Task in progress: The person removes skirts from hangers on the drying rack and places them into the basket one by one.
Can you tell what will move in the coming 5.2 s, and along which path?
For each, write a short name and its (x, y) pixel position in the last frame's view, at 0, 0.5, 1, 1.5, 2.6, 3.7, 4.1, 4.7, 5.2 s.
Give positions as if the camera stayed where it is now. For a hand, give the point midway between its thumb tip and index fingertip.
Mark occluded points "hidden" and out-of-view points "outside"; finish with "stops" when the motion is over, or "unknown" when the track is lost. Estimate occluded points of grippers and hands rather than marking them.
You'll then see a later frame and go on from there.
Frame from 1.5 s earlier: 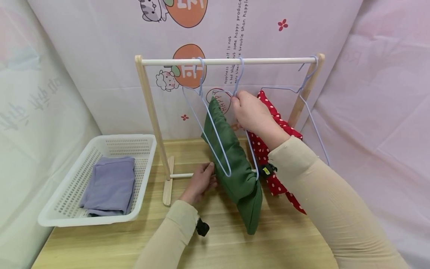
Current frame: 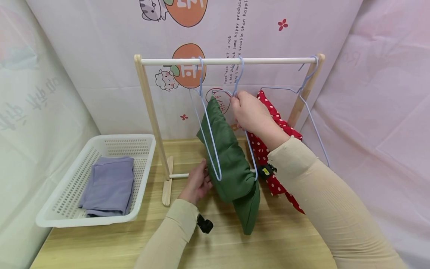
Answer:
green skirt: (231, 166) (228, 166) (226, 165) (224, 166) (221, 166) (217, 167) (217, 167) stops
left hand: (213, 161) (209, 156) (205, 156) (198, 155) (194, 153) (190, 155) (189, 157) (186, 161) (184, 164)

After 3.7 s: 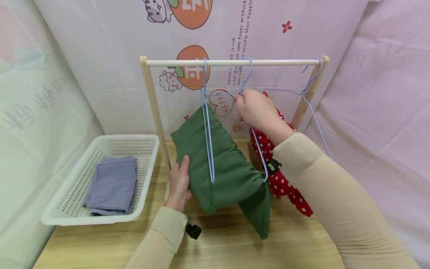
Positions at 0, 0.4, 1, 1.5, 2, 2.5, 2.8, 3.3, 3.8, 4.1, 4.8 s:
left hand: (193, 155) (192, 158) (189, 161) (187, 165) (185, 167) (183, 169) (182, 171) (178, 176) (177, 176) stops

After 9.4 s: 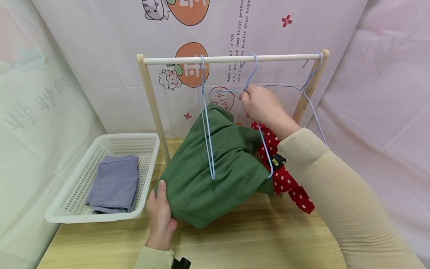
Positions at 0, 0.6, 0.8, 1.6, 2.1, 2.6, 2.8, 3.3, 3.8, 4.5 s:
green skirt: (214, 170) (213, 170) (213, 171) (213, 170) (212, 170) (211, 170) (210, 170) (209, 170) (207, 170) (197, 177)
left hand: (170, 179) (168, 180) (168, 180) (165, 180) (164, 180) (162, 181) (162, 181) (158, 181) (152, 176) (139, 166)

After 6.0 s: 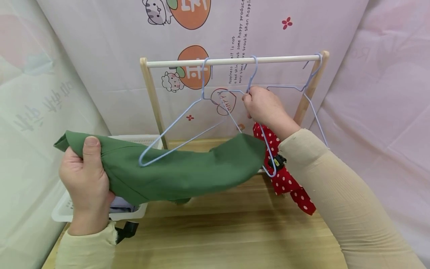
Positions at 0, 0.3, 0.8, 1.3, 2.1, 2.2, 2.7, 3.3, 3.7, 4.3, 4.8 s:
green skirt: (165, 170) (144, 188) (131, 183) (128, 181) (134, 182) (134, 181) (134, 182) (132, 175) (139, 182) (138, 173) (128, 167)
left hand: (102, 142) (99, 141) (90, 137) (99, 130) (108, 121) (107, 115) (113, 120) (116, 126) (116, 129) (112, 109) (107, 102)

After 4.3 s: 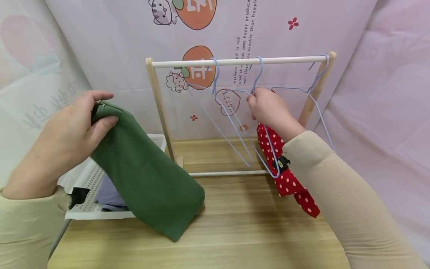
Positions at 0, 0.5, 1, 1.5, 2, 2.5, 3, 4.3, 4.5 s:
green skirt: (142, 172) (132, 166) (125, 181) (127, 171) (122, 165) (113, 150) (105, 138) (101, 159) (97, 162)
left hand: (118, 108) (112, 101) (117, 103) (116, 107) (113, 111) (98, 100) (78, 81) (55, 111) (57, 116)

